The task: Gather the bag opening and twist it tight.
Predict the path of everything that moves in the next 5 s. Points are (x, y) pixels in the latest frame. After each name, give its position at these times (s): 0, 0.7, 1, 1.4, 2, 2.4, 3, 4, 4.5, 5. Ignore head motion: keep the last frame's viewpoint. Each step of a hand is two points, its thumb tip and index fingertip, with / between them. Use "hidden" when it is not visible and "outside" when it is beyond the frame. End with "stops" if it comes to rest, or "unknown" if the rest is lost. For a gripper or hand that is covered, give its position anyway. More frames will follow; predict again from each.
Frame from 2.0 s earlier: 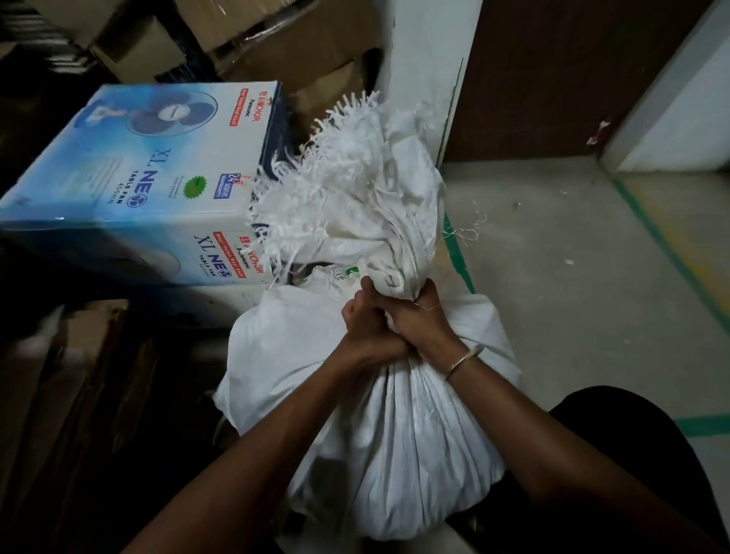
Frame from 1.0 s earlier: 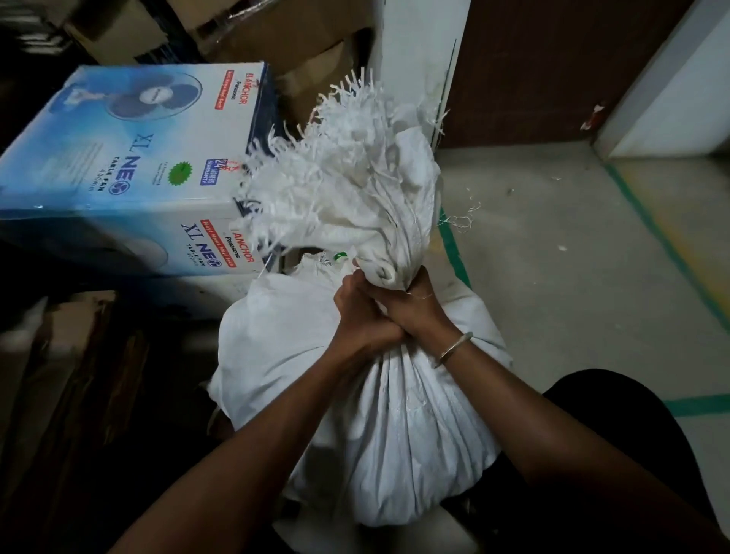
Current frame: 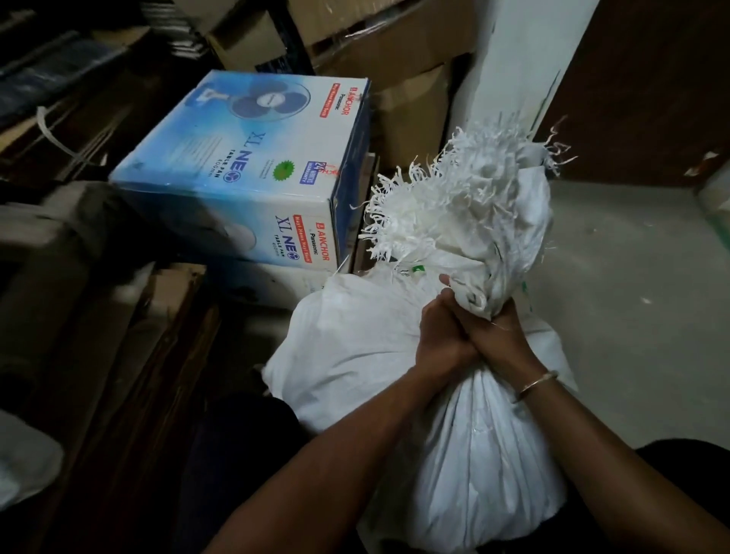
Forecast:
white woven sack: (433, 360) (440, 356) (439, 355) (436, 374) (434, 376) (427, 377) (436, 375) (449, 423) (163, 426) (163, 426)
left hand: (484, 318)/(474, 291) (484, 306)/(473, 289) (490, 349)/(452, 279) (486, 385)/(439, 283) (477, 350)/(449, 303) (471, 352)/(462, 319) (480, 359)/(460, 322) (477, 391)/(425, 295) (365, 349)/(335, 305) outside
right hand: (445, 291)/(455, 279) (442, 292)/(453, 286) (447, 285)/(456, 277) (435, 286)/(452, 289) (429, 297)/(444, 292) (426, 296)/(454, 287) (444, 298)/(460, 290) (454, 342)/(499, 300) (376, 332)/(390, 311) outside

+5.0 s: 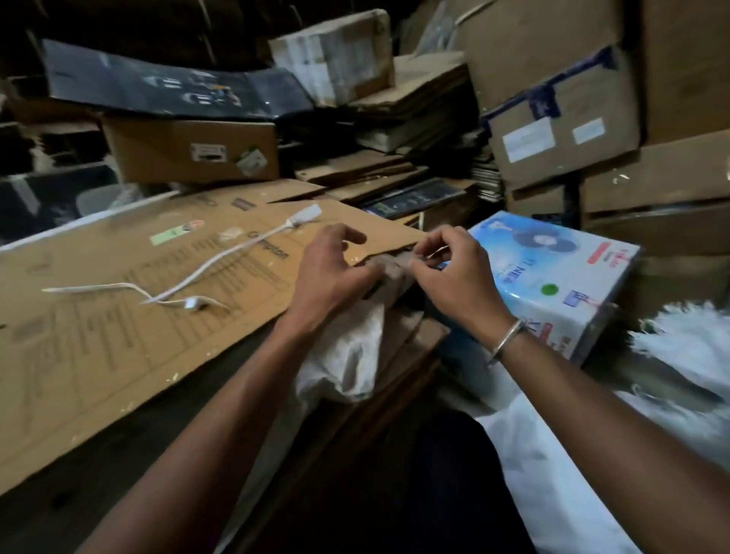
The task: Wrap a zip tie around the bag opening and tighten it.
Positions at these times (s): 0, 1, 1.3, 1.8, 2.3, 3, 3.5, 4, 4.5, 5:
white woven sack: (616, 457) (616, 457) (616, 457) (616, 457) (616, 457) (717, 542) (704, 525) (719, 521) (721, 523) (709, 532)
white zip tie with tag: (232, 251) (241, 236) (252, 224) (486, 224) outside outside outside (721, 420) (671, 398) outside
left hand: (386, 262)/(365, 241) (204, 269)/(205, 271) (202, 252)/(212, 246) (411, 204)/(423, 200) (702, 315)/(676, 289) outside outside outside outside outside/(696, 437)
right hand: (415, 261)/(418, 254) (258, 286)/(252, 272) (262, 271)/(256, 244) (463, 219)/(464, 224) outside outside outside outside outside outside

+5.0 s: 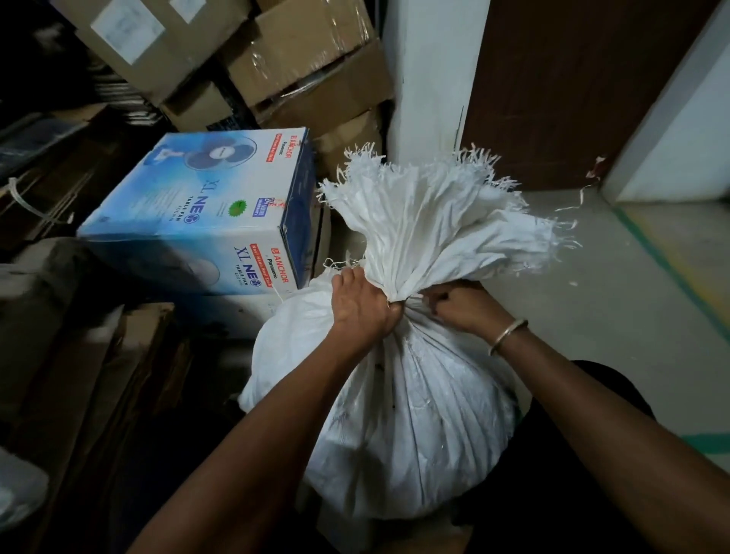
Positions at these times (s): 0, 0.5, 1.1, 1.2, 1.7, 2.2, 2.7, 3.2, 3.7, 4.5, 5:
white woven sack: (394, 354) (390, 371) (388, 384) (390, 379) (390, 376) (391, 371) (389, 369) (378, 359) stops
white zip tie with tag: (413, 297) (382, 327) (389, 352) (391, 352) (416, 362) (422, 364) (424, 362) (441, 338) (431, 347) (433, 347) (424, 339)
left hand: (396, 294)/(371, 283) (394, 309)/(389, 317) (365, 352)/(378, 352) (358, 349)/(385, 347) (402, 354)/(411, 355) (405, 364)/(416, 371) (406, 363)/(416, 374) (433, 345)/(435, 336) (420, 342)/(420, 327) (422, 322)/(430, 313) (421, 323)/(429, 314)
right hand: (424, 299)/(425, 299) (381, 341)/(380, 345) (405, 353)/(399, 351) (405, 351)/(399, 349) (417, 347)/(417, 346) (425, 338)/(421, 342) (429, 338)/(421, 339) (490, 349)/(488, 349) (451, 347)/(433, 349) (419, 353)/(425, 328) (434, 348)/(426, 355)

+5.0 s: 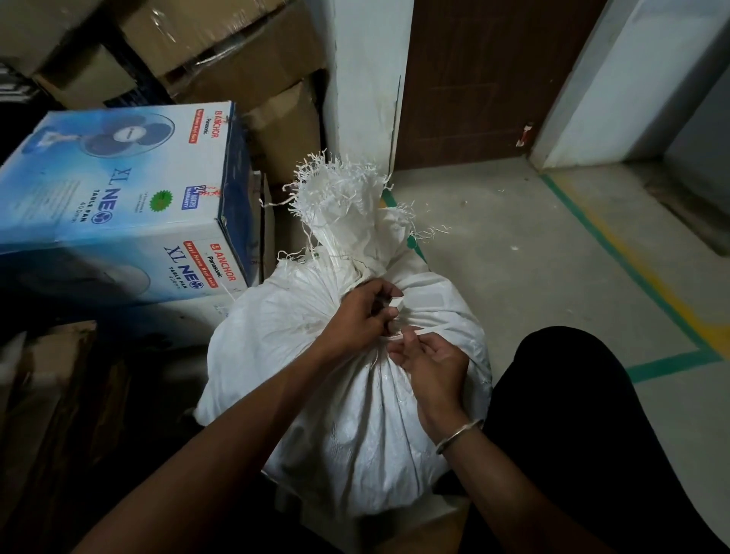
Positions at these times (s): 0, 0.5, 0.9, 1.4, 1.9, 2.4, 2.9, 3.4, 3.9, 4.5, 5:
white zip tie with tag: (396, 326) (393, 342) (389, 345) (392, 345) (392, 344) (390, 343) (404, 322) stops
right hand: (407, 334)/(400, 342) (380, 351)/(383, 337) (384, 355)/(392, 354) (401, 359)/(405, 355) (414, 358)/(414, 351) (404, 334)/(398, 337) (397, 333)/(395, 334) (399, 331)/(392, 333) (393, 336)/(385, 337) (392, 332)/(385, 333) (397, 315)/(402, 319)

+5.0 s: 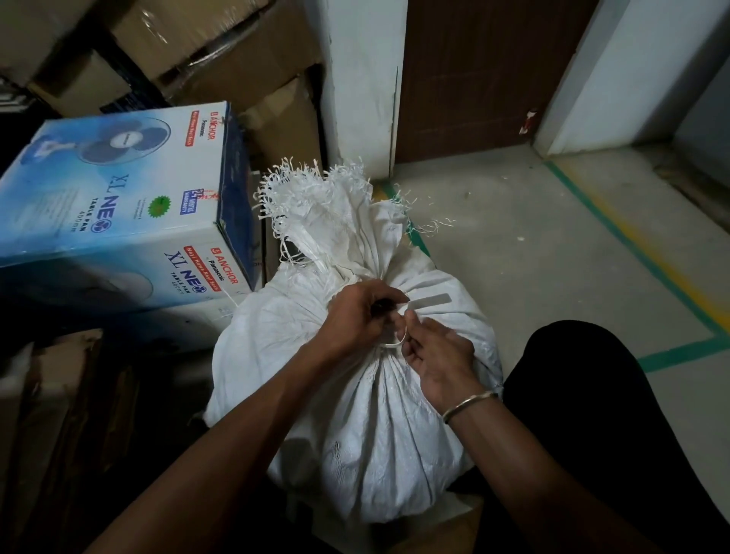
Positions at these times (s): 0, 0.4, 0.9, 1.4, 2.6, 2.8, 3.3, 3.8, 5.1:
white zip tie with tag: (405, 320) (404, 320) (403, 317) (408, 292) (388, 307) (389, 307) (395, 317) (397, 321) (384, 318)
left hand: (392, 317)/(403, 301) (387, 322)/(403, 309) (387, 320)/(400, 307) (391, 338)/(394, 317) (396, 317)/(384, 319) (398, 318)/(387, 321) (383, 326)/(383, 321) stops
right hand: (401, 315)/(406, 318) (417, 326)/(405, 314) (411, 300)/(411, 300) (431, 271)/(421, 275) (399, 318)/(403, 319) (399, 316)/(410, 318) (434, 301)/(432, 307) (433, 305)/(431, 307) (391, 311)/(400, 316)

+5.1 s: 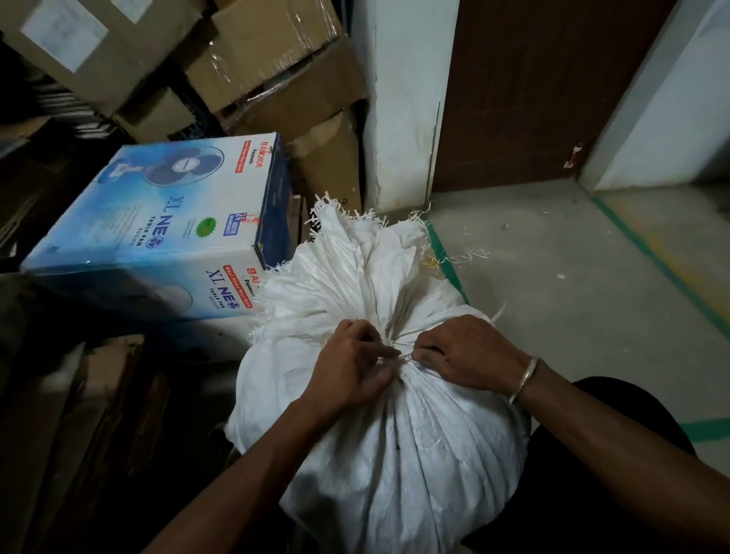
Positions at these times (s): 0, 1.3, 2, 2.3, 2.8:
white zip tie with tag: (405, 354) (423, 353) (418, 361) (405, 364) (396, 361)
left hand: (398, 365)/(402, 355) (390, 367)/(376, 364) (391, 371)/(384, 376) (390, 373)/(389, 381) (393, 377)/(398, 377)
right hand: (413, 348)/(422, 353) (521, 280)/(550, 289) (490, 301)/(474, 313) (452, 296)/(447, 286) (414, 351)/(422, 353)

